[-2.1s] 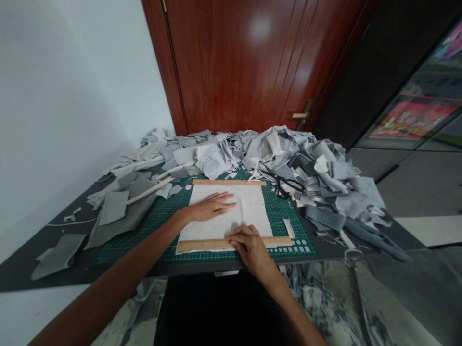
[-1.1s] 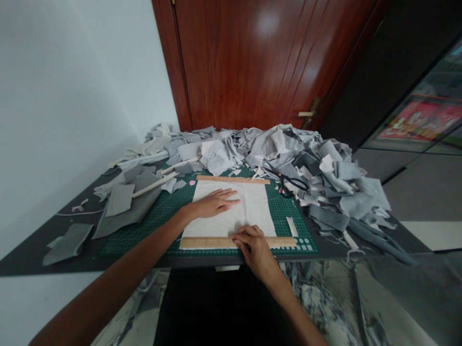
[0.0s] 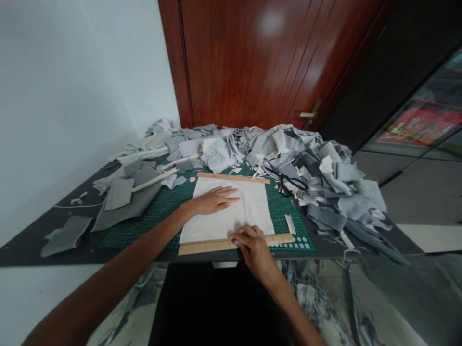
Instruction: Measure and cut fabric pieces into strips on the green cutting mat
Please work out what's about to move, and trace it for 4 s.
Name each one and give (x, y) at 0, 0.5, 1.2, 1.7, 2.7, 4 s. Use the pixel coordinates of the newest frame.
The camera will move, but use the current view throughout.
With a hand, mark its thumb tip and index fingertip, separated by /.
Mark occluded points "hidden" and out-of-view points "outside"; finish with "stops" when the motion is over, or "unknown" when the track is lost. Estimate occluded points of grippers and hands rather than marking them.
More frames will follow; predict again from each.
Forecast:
left hand: (230, 206)/(240, 201) (220, 217)/(227, 220) (193, 248)/(198, 241) (190, 244)/(202, 236) (188, 247)/(201, 233) (198, 245)/(211, 234)
right hand: (238, 240)/(226, 240) (231, 247)/(229, 239) (230, 245)/(229, 239) (233, 242)/(230, 236) (245, 251)/(237, 233) (250, 197)/(242, 192)

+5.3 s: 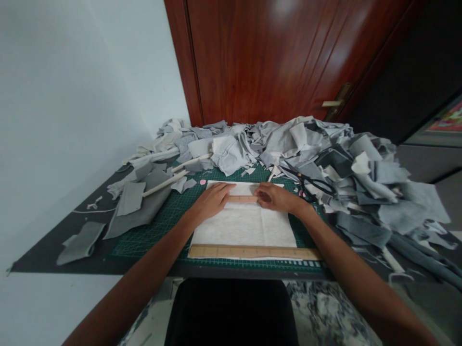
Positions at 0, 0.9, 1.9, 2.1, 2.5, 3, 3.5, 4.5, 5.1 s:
narrow orange wooden ruler: (247, 200) (244, 208) (251, 211) (251, 209) (250, 209) (250, 210) (247, 210) (246, 210) (241, 210)
pink tailor's chalk: hidden hidden (298, 190) (298, 190) (298, 190) (306, 195) (312, 199) (315, 203) (300, 197)
left hand: (228, 193)/(236, 187) (232, 204)/(239, 199) (234, 214)/(243, 211) (233, 213)/(242, 210) (232, 214)/(243, 210) (232, 214)/(242, 211) (231, 214)/(242, 211) (218, 221)/(238, 216) (212, 218)/(230, 212)
right hand: (260, 201)/(256, 199) (260, 211)/(258, 208) (264, 217)/(263, 213) (263, 218)/(262, 212) (267, 210)/(265, 206) (302, 195)/(301, 194) (313, 199)/(314, 199) (318, 204)/(312, 205) (298, 198)/(301, 200)

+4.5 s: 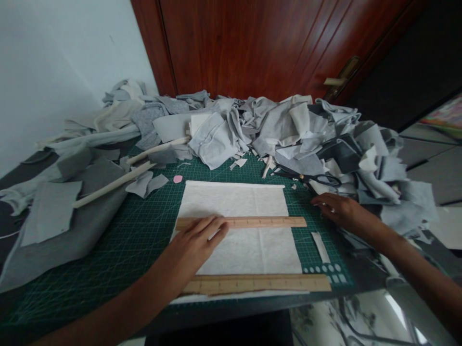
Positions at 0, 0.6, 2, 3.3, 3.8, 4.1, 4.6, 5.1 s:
narrow orange wooden ruler: (241, 222) (235, 223) (227, 227) stops
pink tailor's chalk: (315, 203) (306, 201) (266, 208) (175, 219) (174, 219) (182, 219) (210, 217) (247, 219)
left hand: (202, 237)/(229, 228) (193, 233)/(218, 222) (210, 244)/(227, 231) (241, 271)/(229, 241) (240, 272)/(230, 237) (240, 272)/(229, 235) stops
right hand: (319, 206)/(310, 204) (303, 203)/(305, 204) (265, 208)/(267, 211) (173, 221)/(172, 223) (174, 222)/(172, 224) (185, 222)/(180, 224) (214, 222)/(211, 224) (248, 222)/(249, 225)

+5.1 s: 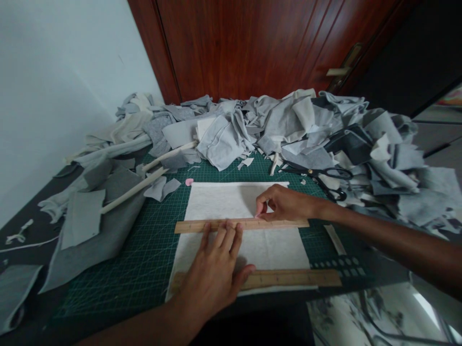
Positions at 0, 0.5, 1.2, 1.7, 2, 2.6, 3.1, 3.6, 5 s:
narrow orange wooden ruler: (242, 224) (243, 224) (242, 225) (240, 229) (238, 229) (237, 222) (237, 201) (236, 185) (245, 178)
pink tailor's chalk: (258, 215) (295, 214) (274, 173) (258, 168) stops
left hand: (253, 264)/(242, 229) (254, 265)/(242, 228) (233, 240)/(237, 224) (230, 253)/(240, 242) (224, 277)/(233, 260) (227, 295)/(238, 277) (229, 298)/(238, 279) (225, 294)/(237, 276) (217, 180)/(218, 178)
right hand: (259, 218)/(261, 221) (295, 218)/(298, 220) (272, 178)/(274, 178) (272, 238)/(263, 226) (271, 233)/(265, 224) (263, 224)/(258, 216) (259, 201)/(256, 200) (258, 184)/(254, 184) (259, 179)/(253, 179)

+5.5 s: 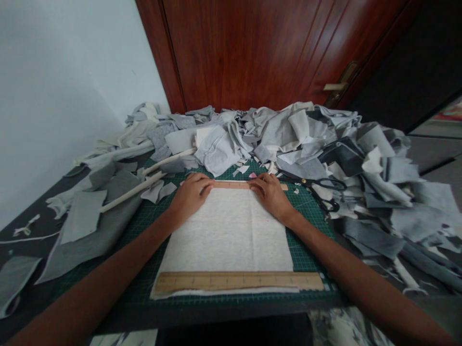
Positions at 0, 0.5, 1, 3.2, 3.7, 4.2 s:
black tailor's scissors: (310, 182) (310, 182) (310, 182) hidden hidden (344, 225)
left hand: (211, 185)/(215, 184) (207, 189)/(218, 189) (208, 193)/(218, 191) (318, 278)/(300, 237) (319, 275)/(313, 250) (295, 266)/(299, 243)
right hand: (252, 186)/(247, 185) (253, 187)/(248, 186) (277, 182)/(270, 176) unknown

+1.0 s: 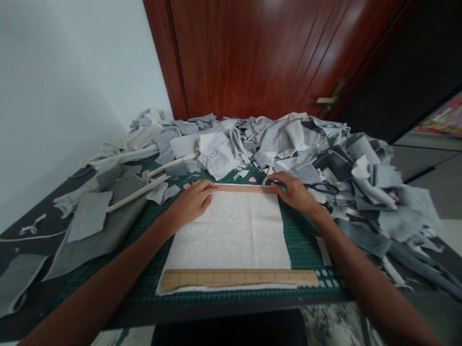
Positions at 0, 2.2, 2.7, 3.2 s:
black tailor's scissors: (310, 186) hidden hidden (338, 226)
left hand: (211, 195)/(220, 193) (315, 273)/(298, 236) (315, 271)/(309, 248) (294, 263)/(297, 242)

